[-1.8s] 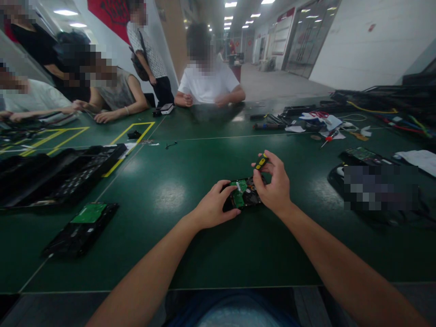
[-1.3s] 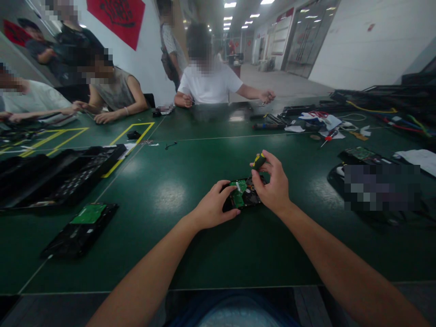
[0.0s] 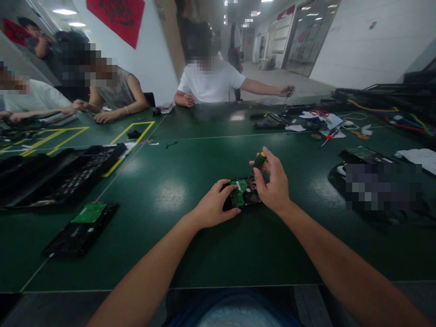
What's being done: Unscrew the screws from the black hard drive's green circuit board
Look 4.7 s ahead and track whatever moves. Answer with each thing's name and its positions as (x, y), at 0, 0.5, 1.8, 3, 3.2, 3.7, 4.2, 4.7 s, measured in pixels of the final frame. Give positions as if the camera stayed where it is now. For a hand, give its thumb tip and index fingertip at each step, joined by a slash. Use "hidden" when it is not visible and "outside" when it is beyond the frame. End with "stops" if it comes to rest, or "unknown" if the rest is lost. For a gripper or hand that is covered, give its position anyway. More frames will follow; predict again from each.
right hand: (256, 170)/(263, 147) (253, 171)/(261, 151) (264, 165)/(258, 152) (265, 157)/(257, 161) (271, 154)/(258, 159) (268, 156)/(259, 159) (269, 155)/(256, 155) (269, 155)/(257, 160)

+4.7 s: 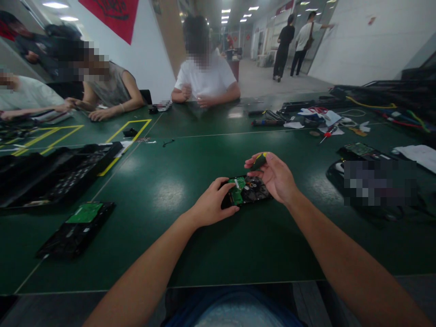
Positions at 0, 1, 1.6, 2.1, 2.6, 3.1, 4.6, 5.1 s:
black and yellow screwdriver: (256, 165) (262, 165) (259, 167) (259, 168) (258, 169) (259, 167) (250, 160) (247, 165)
right hand: (268, 151)/(256, 156) (275, 148)/(257, 155) (273, 150)/(259, 160) (268, 152)/(251, 154) (266, 155)/(253, 164) (266, 152)/(255, 158) (247, 142)/(246, 153) (243, 162)/(243, 163)

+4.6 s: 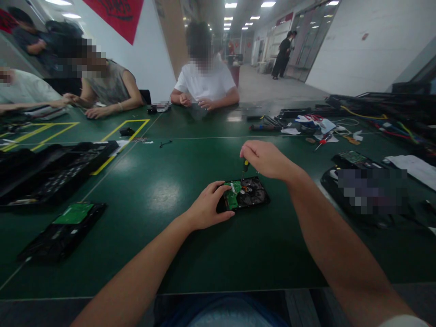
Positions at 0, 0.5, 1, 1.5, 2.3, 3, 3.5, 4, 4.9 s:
right hand: (244, 147)/(243, 159) (239, 167)/(239, 168) (245, 168)/(240, 167) (244, 172)/(239, 170) (244, 167)/(239, 166) (241, 164)/(237, 162) (241, 163)/(236, 157) (239, 164)/(236, 154) (237, 164)/(237, 153)

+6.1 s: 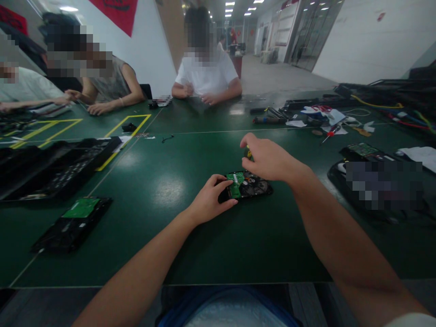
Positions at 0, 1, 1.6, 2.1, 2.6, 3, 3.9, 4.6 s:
right hand: (245, 158)/(243, 146) (247, 152)/(246, 152) (246, 159)/(244, 154) (248, 160)/(240, 154) (249, 158)/(241, 151) (247, 158)/(243, 153) (249, 157)/(242, 151) (242, 160)/(242, 144)

